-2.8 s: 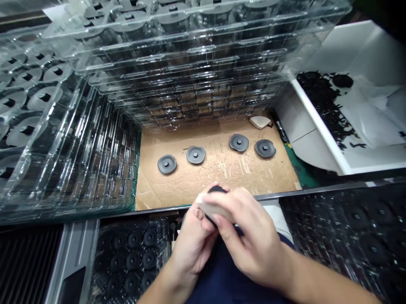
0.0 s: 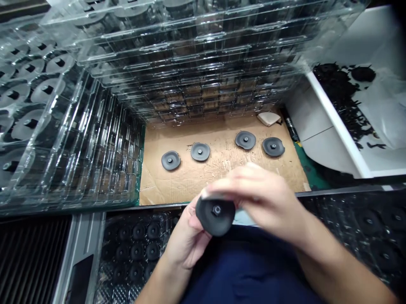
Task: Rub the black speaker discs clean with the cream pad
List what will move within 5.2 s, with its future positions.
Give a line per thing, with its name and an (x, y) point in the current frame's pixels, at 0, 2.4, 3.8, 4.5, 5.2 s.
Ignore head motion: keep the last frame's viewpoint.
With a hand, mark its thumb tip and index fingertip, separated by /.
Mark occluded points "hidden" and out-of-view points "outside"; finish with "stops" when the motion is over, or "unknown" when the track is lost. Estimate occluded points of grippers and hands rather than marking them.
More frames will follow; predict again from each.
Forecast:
black speaker disc: hidden hidden hidden (212, 206) (205, 194)
cream triangular pad: (213, 194) hidden (194, 212) (229, 189) (234, 184)
right hand: (227, 196)/(207, 199) (218, 206)/(197, 214) (218, 219)/(196, 210) (236, 190)/(226, 187) (232, 183)/(225, 182)

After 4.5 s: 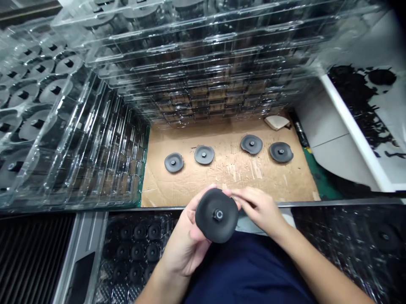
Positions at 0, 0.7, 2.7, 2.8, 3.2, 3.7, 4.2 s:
black speaker disc: (217, 215) (210, 201) (225, 223) (230, 241) (225, 231) (212, 220) (207, 204)
cream triangular pad: (233, 195) (240, 191) (237, 211) (223, 230) (256, 207) (248, 291) (215, 223)
left hand: (210, 227)/(211, 190) (214, 217)/(204, 180) (225, 224)/(226, 190) (224, 237)/(233, 213) (224, 242)/(232, 201) (200, 234)/(214, 194) (211, 221)/(198, 182)
right hand: (241, 196)/(231, 192) (238, 190)/(230, 188) (254, 225)/(224, 228) (243, 230)/(213, 246) (261, 205)/(252, 197) (247, 272)/(230, 272) (244, 238)/(224, 230)

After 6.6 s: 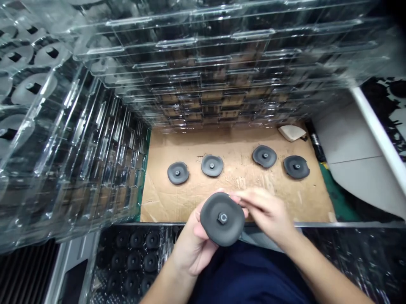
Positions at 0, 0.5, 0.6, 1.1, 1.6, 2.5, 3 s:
black speaker disc: (222, 219) (217, 228) (216, 230) (210, 240) (215, 256) (254, 250) (265, 295)
cream triangular pad: hidden (222, 204) (194, 248) (234, 189) (238, 196) stops
right hand: (244, 197)/(230, 193) (230, 219)/(205, 223) (221, 235)/(200, 239) (238, 197)/(222, 194) (242, 199)/(232, 191) (274, 230)/(265, 224) outside/(273, 294)

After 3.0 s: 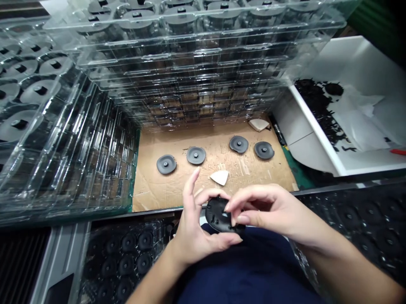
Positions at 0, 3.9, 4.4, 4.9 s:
black speaker disc: hidden (295, 270) (216, 235) (196, 176)

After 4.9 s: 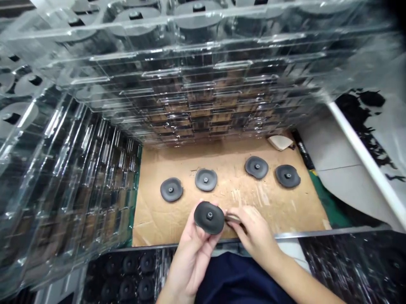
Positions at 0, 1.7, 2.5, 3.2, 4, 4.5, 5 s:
black speaker disc: (209, 217) (238, 279) (235, 268) outside outside outside outside
cream triangular pad: (233, 218) (225, 243) (280, 259) outside (299, 286) stops
left hand: (203, 225)/(203, 202) (237, 297)/(232, 226) (225, 299)/(223, 231) outside/(237, 267) outside/(238, 258) outside/(233, 254) outside/(232, 255)
right hand: (231, 219)/(224, 214) (243, 253)/(218, 245) (274, 268)/(257, 244) (314, 303)/(297, 291) (297, 281)/(277, 256) (292, 278)/(275, 254) (293, 279)/(276, 256)

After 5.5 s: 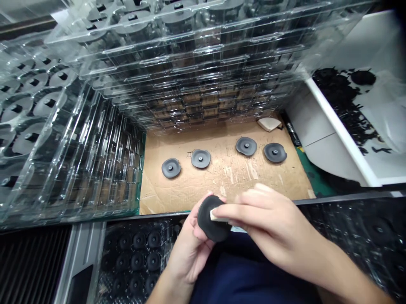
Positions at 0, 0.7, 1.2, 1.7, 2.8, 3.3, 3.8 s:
black speaker disc: (214, 218) (212, 214) (214, 206) (216, 231) (218, 240) (214, 230) (211, 220)
cream triangular pad: (217, 215) (255, 199) (195, 210) (219, 194) (219, 222) (213, 213) (204, 198)
left hand: (208, 222)/(213, 192) (201, 220)/(211, 190) (216, 227)/(217, 199) (201, 238)/(220, 204) (219, 249)/(219, 206) unknown
right hand: (234, 217)/(207, 220) (251, 202)/(241, 188) (224, 229)/(202, 220) (233, 196)/(213, 198) (239, 219)/(214, 217) (221, 213)/(202, 218) (220, 197)/(202, 204)

